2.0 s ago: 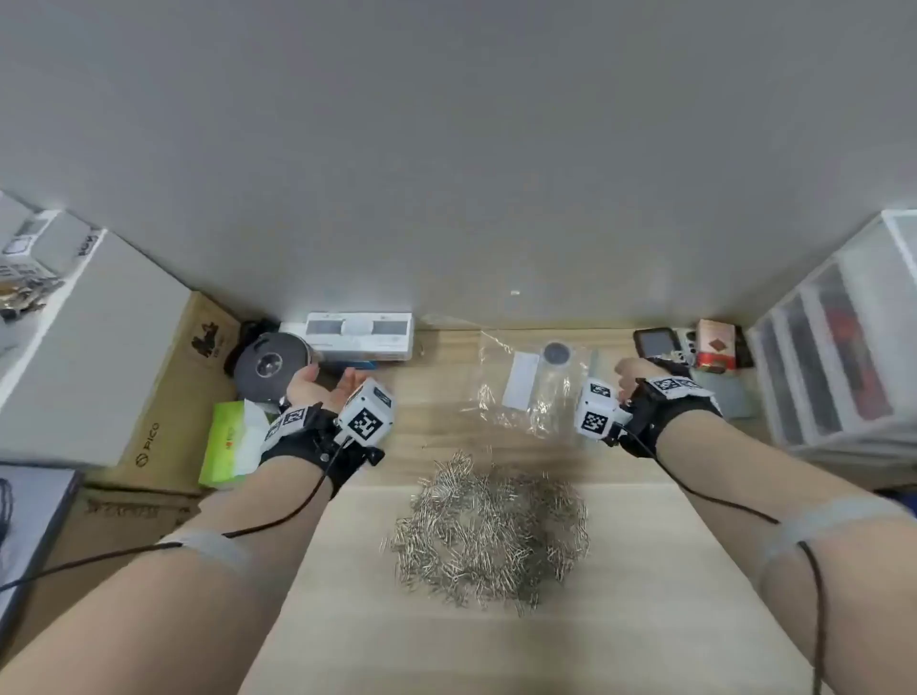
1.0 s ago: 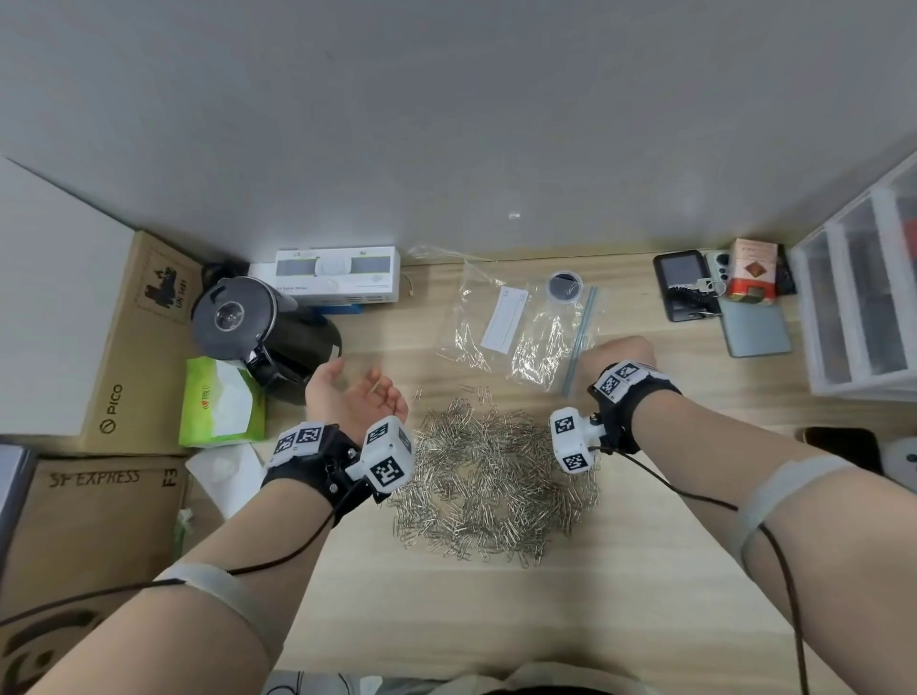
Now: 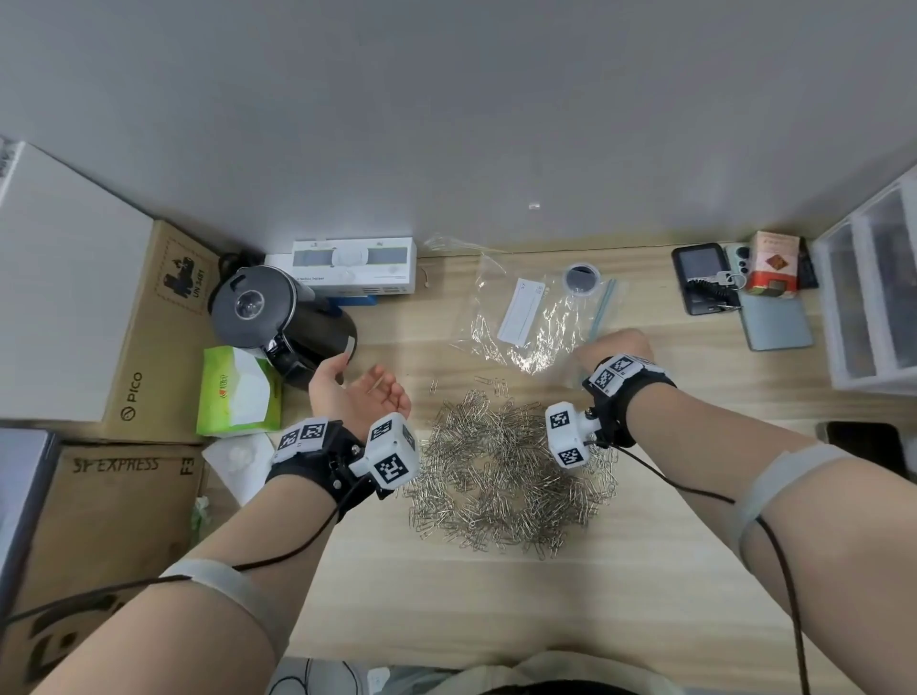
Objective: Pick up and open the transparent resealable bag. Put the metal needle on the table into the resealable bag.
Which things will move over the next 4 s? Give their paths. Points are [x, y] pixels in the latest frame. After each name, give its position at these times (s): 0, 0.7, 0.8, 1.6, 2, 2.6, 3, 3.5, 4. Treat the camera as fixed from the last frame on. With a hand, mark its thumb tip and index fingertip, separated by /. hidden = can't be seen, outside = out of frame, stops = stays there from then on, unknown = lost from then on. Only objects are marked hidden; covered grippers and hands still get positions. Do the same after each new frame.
transparent resealable bag: [536, 318] [534, 289] [509, 287] [494, 345] [500, 351] [506, 342] [483, 355] [397, 408] [379, 470]
left hand: [356, 356]/[383, 372] [505, 293]/[494, 311] [524, 276]/[505, 299] [495, 317]/[486, 341] [469, 324]/[452, 332] [482, 293]/[463, 307] [463, 310]/[471, 294] [357, 333]/[391, 340] [354, 410]/[363, 424]
right hand: [586, 353]/[593, 360] [515, 314]/[542, 311] [508, 317]/[522, 308] [505, 333]/[503, 319] [544, 308]/[542, 310] [546, 304]/[504, 266] [535, 338]/[495, 325] [441, 387]/[441, 368] [574, 512]/[538, 398]

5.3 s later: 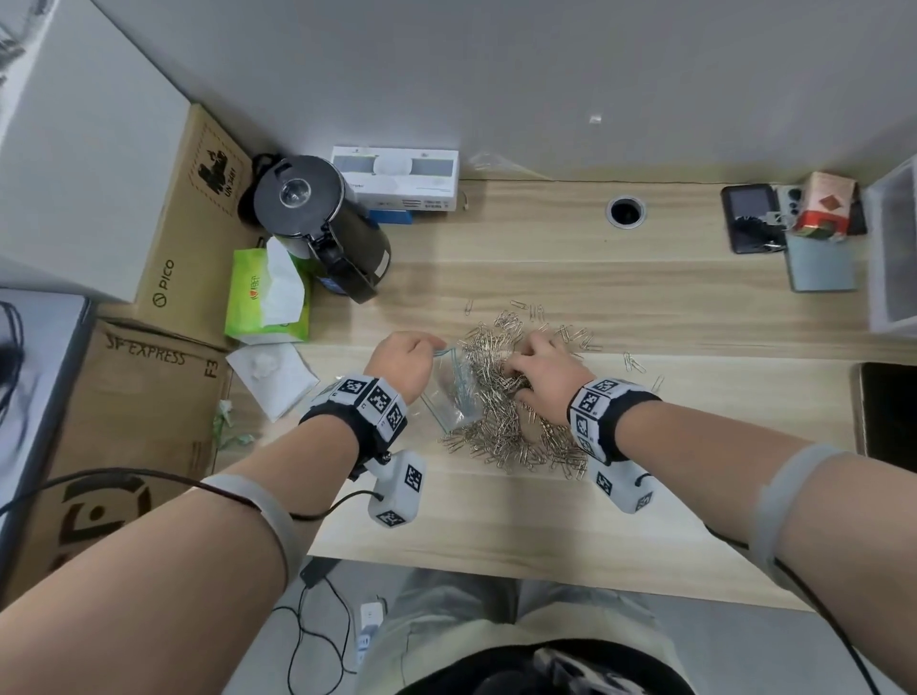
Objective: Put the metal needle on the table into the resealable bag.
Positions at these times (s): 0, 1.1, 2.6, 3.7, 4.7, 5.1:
transparent resealable bag: [447, 391] [456, 394] [401, 407] [409, 406] [393, 401] [359, 397]
pile of metal needles: [519, 394] [518, 393] [511, 402] [510, 414] [511, 421] [505, 423]
left hand: [420, 344]/[446, 346] [440, 337]/[458, 337] [390, 355]/[403, 363] [389, 370]/[392, 369] [359, 376]/[355, 375] [310, 371]/[310, 376]
right hand: [516, 397]/[506, 376] [473, 387]/[448, 383] [526, 449]/[467, 368] [504, 392]/[484, 386] [479, 338]/[465, 321] [486, 381]/[479, 375]

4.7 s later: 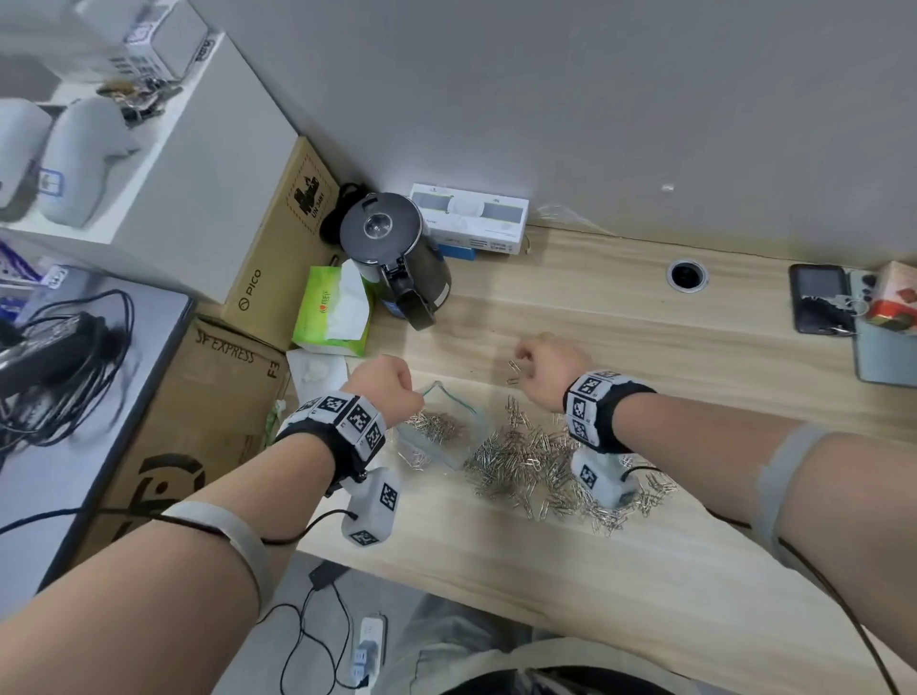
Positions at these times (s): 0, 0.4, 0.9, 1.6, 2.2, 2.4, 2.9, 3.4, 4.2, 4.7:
transparent resealable bag: [438, 428] [406, 420] [378, 419] [414, 414] [437, 427] [450, 432] [454, 436] [458, 440] [462, 428] [464, 425]
pile of metal needles: [547, 466] [541, 467] [529, 465] [549, 466] [576, 469] [576, 460] [572, 462] [571, 468] stops
left hand: [410, 400]/[407, 399] [366, 388]/[365, 392] [326, 399]/[329, 394] [386, 399]/[381, 393] [422, 414]/[414, 407] [427, 417]/[429, 409] [439, 419]/[440, 411] [446, 410]/[453, 412] [448, 407]/[448, 405] [441, 400]/[438, 392]
right hand: [527, 380]/[515, 361] [527, 422]/[521, 415] [464, 467]/[425, 432] [516, 493]/[483, 465] [547, 469]/[544, 470] [557, 470]/[532, 405] [573, 499]/[526, 415] [552, 474]/[532, 447] [522, 424]/[514, 415] [500, 397]/[489, 383]

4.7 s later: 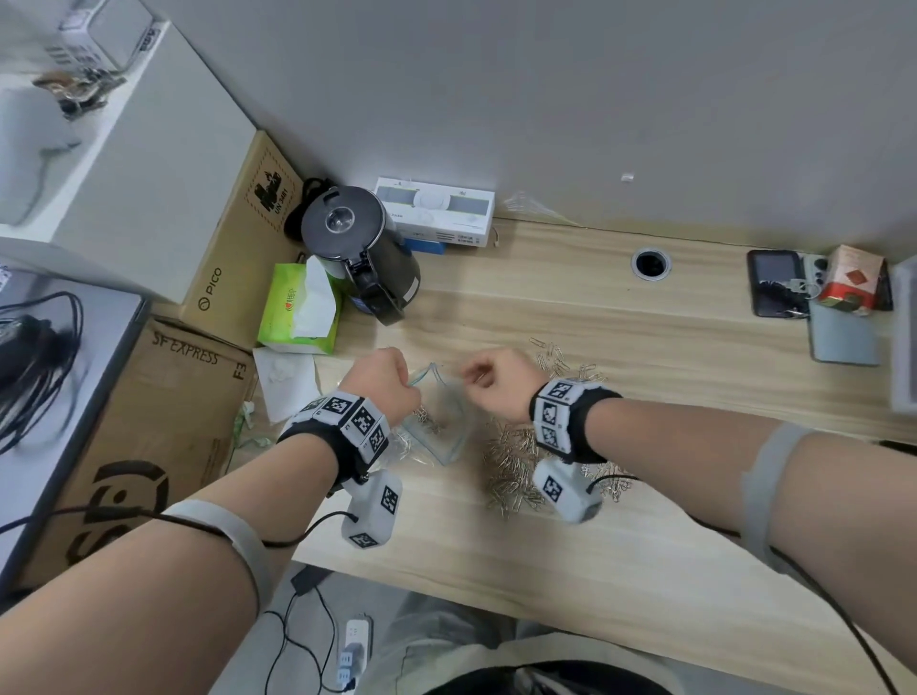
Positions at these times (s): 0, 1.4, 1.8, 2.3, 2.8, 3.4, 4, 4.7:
pile of metal needles: [533, 456] [540, 458] [528, 461] [529, 460] [530, 460] [570, 403] [570, 403] [517, 470]
left hand: [409, 394]/[406, 386] [427, 399]/[425, 397] [425, 404]/[425, 399] [427, 404]/[428, 399] [427, 403]/[427, 397] [438, 390]/[428, 394] [385, 378]/[380, 390] [399, 380]/[383, 390]
right hand: [468, 389]/[457, 376] [565, 507]/[524, 414] [541, 476]/[519, 434] [543, 474]/[526, 440] [541, 445]/[534, 435] [428, 417]/[424, 408] [528, 386]/[518, 361] [495, 474]/[477, 447]

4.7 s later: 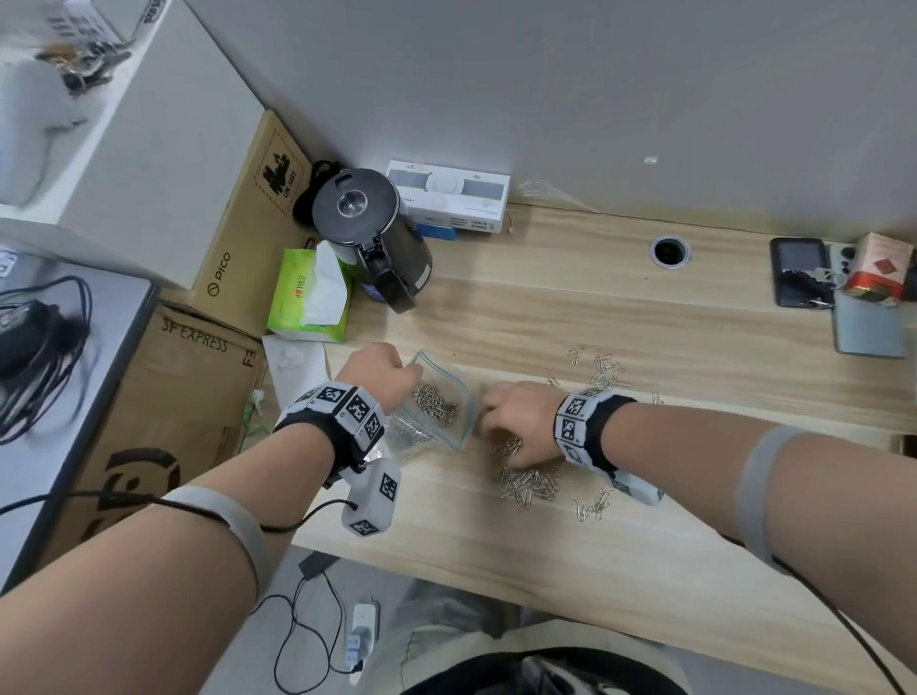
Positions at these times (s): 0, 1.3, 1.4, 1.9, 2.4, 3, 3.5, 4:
transparent resealable bag: [431, 407] [459, 411] [462, 411] [468, 412] [467, 412] [470, 412] [469, 412] [467, 425]
pile of metal needles: [533, 461] [586, 444] [584, 421] [593, 432] [589, 437] [589, 434] [584, 437] [607, 387]
left hand: [413, 369]/[397, 379] [446, 385]/[429, 389] [455, 388]/[437, 391] [459, 390]/[444, 392] [458, 389]/[443, 392] [464, 389]/[445, 390] [469, 402]/[445, 386] [460, 401]/[448, 395]
right hand: [509, 464]/[491, 437] [572, 464]/[566, 457] [579, 497]/[563, 477] [585, 465]/[570, 453] [589, 467]/[540, 404] [565, 449]/[540, 417] [565, 421]/[556, 422] [466, 409]/[459, 400]

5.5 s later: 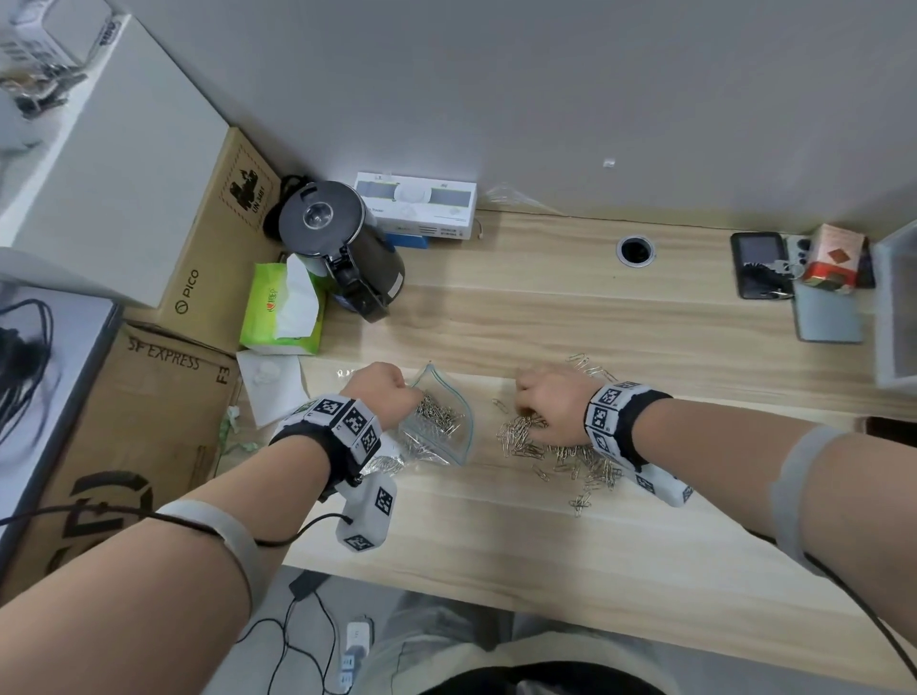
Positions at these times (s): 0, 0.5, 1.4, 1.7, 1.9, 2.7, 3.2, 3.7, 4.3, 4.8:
transparent resealable bag: [433, 421] [443, 420] [459, 424] [458, 427] [458, 431] [458, 427] [458, 428] [449, 425] [432, 421] [435, 423]
left hand: [414, 394]/[399, 401] [429, 398]/[413, 403] [449, 392]/[441, 393] [455, 395]/[443, 395] [457, 394]/[446, 392] [457, 397]/[447, 395] [455, 397]/[446, 394] [450, 406]/[429, 412] [410, 393]/[397, 399] [409, 396]/[403, 398]
right hand: [527, 428]/[522, 414] [534, 453]/[519, 436] [611, 464]/[606, 376] [603, 481]/[589, 394] [573, 467]/[570, 392] [542, 446]/[533, 412] [551, 435]/[546, 427] [497, 408]/[491, 400] [509, 399]/[512, 366] [503, 452]/[496, 428]

